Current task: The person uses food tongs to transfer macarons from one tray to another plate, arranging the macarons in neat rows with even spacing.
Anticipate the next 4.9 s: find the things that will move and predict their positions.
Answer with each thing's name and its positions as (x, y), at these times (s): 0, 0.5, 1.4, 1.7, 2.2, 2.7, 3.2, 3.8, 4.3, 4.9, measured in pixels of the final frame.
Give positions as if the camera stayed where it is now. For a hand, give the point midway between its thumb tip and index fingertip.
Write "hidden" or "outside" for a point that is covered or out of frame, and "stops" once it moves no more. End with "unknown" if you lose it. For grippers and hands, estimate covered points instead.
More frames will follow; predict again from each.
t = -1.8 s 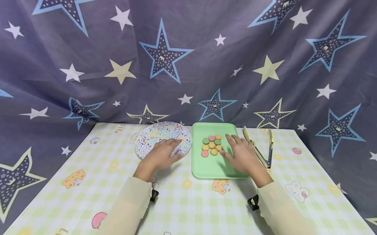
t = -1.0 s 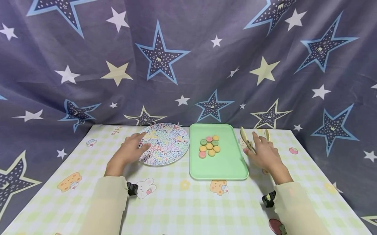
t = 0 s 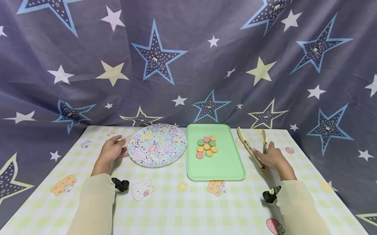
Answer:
yellow food tongs: (255, 147) (255, 147) (255, 146) (255, 146) (255, 146) (254, 141) (244, 140) (235, 144) (233, 149) (233, 152)
left hand: (119, 136) (122, 141) (125, 145) stops
right hand: (257, 145) (256, 149) (252, 151) (253, 149) (254, 146) (252, 141) (244, 142) (239, 147) (238, 152) (239, 153)

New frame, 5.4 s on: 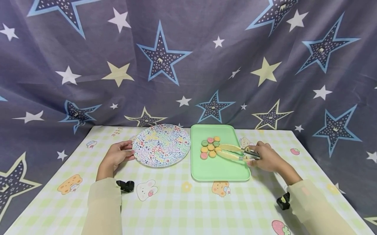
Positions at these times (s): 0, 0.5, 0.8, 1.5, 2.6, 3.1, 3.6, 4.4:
yellow food tongs: (237, 153) (236, 150) (232, 146) (213, 140) (198, 137) (196, 138) (202, 135) (226, 139)
yellow macaron: (218, 149) (217, 146) (213, 142) (196, 137) (184, 136) stops
right hand: (241, 154) (241, 150) (236, 147) (217, 142) (201, 137) (199, 138) (206, 136) (230, 141)

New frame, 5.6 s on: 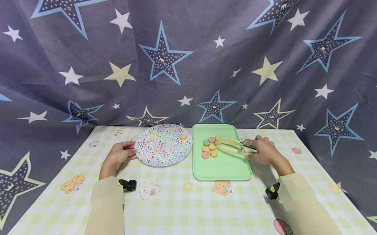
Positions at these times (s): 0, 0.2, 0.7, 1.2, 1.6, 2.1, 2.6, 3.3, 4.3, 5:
yellow food tongs: (235, 147) (235, 147) (234, 144) (227, 136) (217, 132) (204, 131) (193, 133) (190, 138) (208, 133) (229, 137)
green macaron: (217, 143) (217, 142) (217, 139) (209, 133) (200, 129) (187, 129) (178, 131) (176, 136) stops
right hand: (239, 147) (239, 147) (239, 145) (232, 136) (222, 132) (207, 132) (196, 134) (193, 137) (210, 134) (232, 138)

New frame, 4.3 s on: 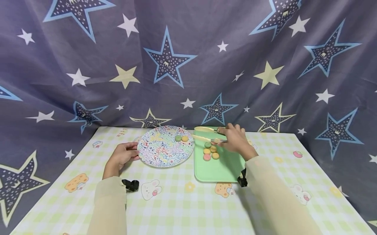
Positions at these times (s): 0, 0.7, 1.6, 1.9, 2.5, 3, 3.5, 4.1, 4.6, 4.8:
yellow food tongs: (210, 135) (230, 139) (236, 144) (236, 144) (235, 141) (228, 136) (217, 135) (199, 136) (188, 137) (186, 137)
yellow macaron: (220, 141) (220, 141) (220, 141) (220, 140) (220, 137) (213, 132) (201, 133) (185, 134) (174, 136) (172, 135)
right hand: (212, 136) (233, 140) (238, 143) (237, 144) (238, 141) (231, 136) (219, 136) (203, 137) (191, 138) (189, 138)

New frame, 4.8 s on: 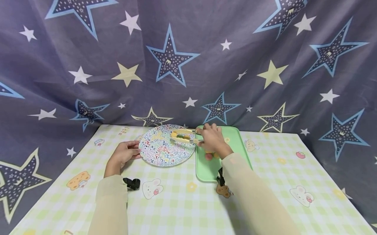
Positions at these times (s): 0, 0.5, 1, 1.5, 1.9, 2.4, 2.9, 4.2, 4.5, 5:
yellow food tongs: (188, 136) (186, 138) (186, 138) (187, 138) (188, 133) (197, 130) (210, 133) (233, 142) stops
right hand: (191, 137) (188, 138) (188, 137) (188, 137) (190, 133) (201, 131) (213, 134) (236, 142) stops

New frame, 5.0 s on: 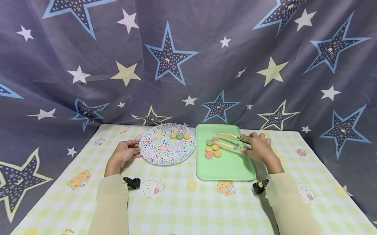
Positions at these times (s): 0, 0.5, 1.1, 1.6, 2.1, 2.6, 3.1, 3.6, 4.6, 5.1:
yellow food tongs: (232, 143) (231, 143) (231, 144) (230, 144) (228, 137) (220, 134) (210, 138) (201, 141) (201, 141) (213, 140)
pink macaron: (215, 140) (215, 140) (214, 139) (214, 139) (212, 133) (204, 131) (196, 135) (188, 141) stops
right hand: (235, 143) (234, 143) (233, 143) (233, 143) (231, 138) (223, 135) (214, 138) (206, 142) (205, 141) (218, 141)

